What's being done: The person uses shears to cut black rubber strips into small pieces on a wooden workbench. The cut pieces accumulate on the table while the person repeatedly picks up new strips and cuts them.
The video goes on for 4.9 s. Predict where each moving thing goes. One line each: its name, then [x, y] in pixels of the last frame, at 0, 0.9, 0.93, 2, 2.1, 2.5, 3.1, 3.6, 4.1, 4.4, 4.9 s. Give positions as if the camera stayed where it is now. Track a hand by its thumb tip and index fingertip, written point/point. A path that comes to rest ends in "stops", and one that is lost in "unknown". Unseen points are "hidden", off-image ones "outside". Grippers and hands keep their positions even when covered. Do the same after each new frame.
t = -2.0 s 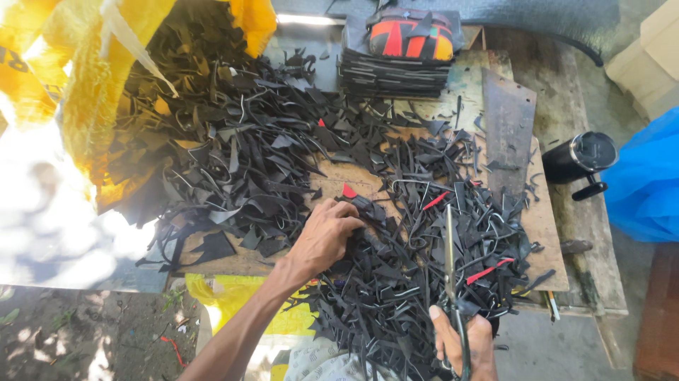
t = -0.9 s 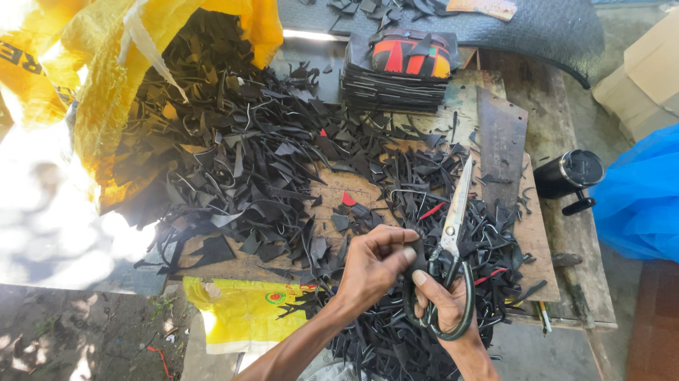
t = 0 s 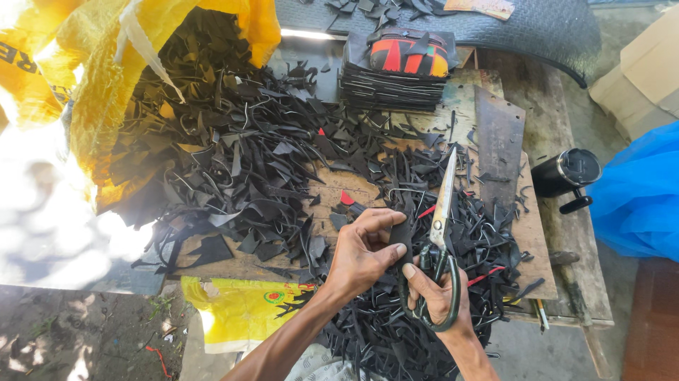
large black-handled shears: [437, 237] [414, 272] [414, 273] [414, 277] [414, 277] [416, 279] [415, 285] [416, 286] [424, 286] stops
flat black rubber piece: [401, 239] [392, 193] [392, 193] [396, 202] [397, 203] [398, 205] [396, 214] [399, 223] [408, 234] [411, 236] [413, 238]
left hand: [401, 249]/[403, 220] [395, 215]/[395, 171] [395, 216]/[395, 171] [399, 224]/[398, 180] [400, 224]/[398, 179] [402, 227]/[400, 182] [398, 230]/[400, 192] [401, 242]/[403, 203] [412, 256]/[413, 212] [413, 259]/[415, 215] [414, 260]/[418, 218]
right hand: [407, 269]/[410, 266] [388, 309]/[399, 286] [388, 309]/[399, 286] [390, 309]/[400, 304] [399, 304]/[401, 307] [406, 308]/[404, 312] [402, 311]/[404, 325] [398, 309]/[402, 318] [407, 305]/[407, 309] [412, 306]/[410, 312] [410, 306]/[411, 326]

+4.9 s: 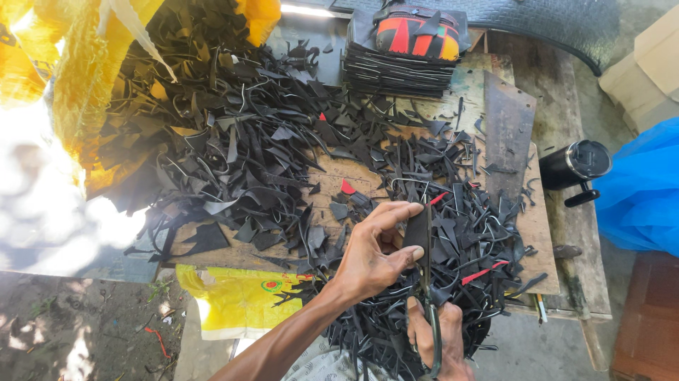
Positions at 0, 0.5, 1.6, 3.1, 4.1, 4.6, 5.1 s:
large black-handled shears: [428, 284] [438, 278] [452, 275] [444, 260] [416, 303] [453, 297] [463, 293]
flat black rubber piece: [417, 231] [386, 219] [395, 233] [412, 278] [377, 321] hidden hidden
left hand: [418, 254]/[422, 210] [400, 225]/[399, 213] [406, 240]/[413, 231] [413, 287]/[416, 276] [366, 335]/[378, 327] [380, 184]/[381, 153] [369, 240]/[378, 222]
right hand: [410, 299]/[411, 318] [412, 300]/[416, 313] [431, 295]/[425, 306] [423, 291]/[425, 288] [414, 344]/[423, 335] [434, 323]/[441, 323] [443, 317]/[449, 324]

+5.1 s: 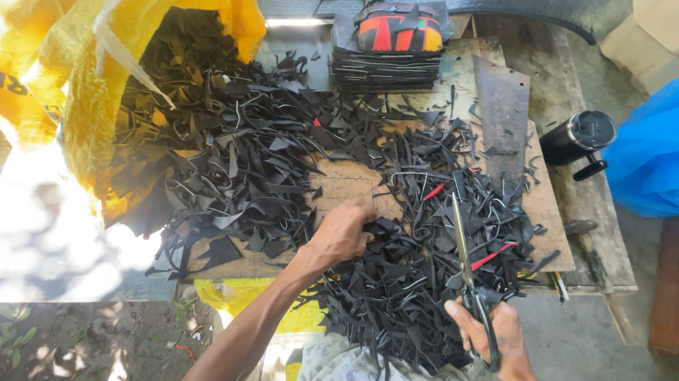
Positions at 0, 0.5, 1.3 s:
large black-handled shears: [468, 280] [516, 270] [492, 264]
bunch of black rubber scraps: [395, 294] [395, 294] [430, 272]
left hand: [367, 238]/[374, 219] [369, 253]/[371, 226] [446, 297]/[432, 263]
right hand: [450, 307]/[458, 313] [494, 291]/[499, 306] [472, 288]/[481, 307]

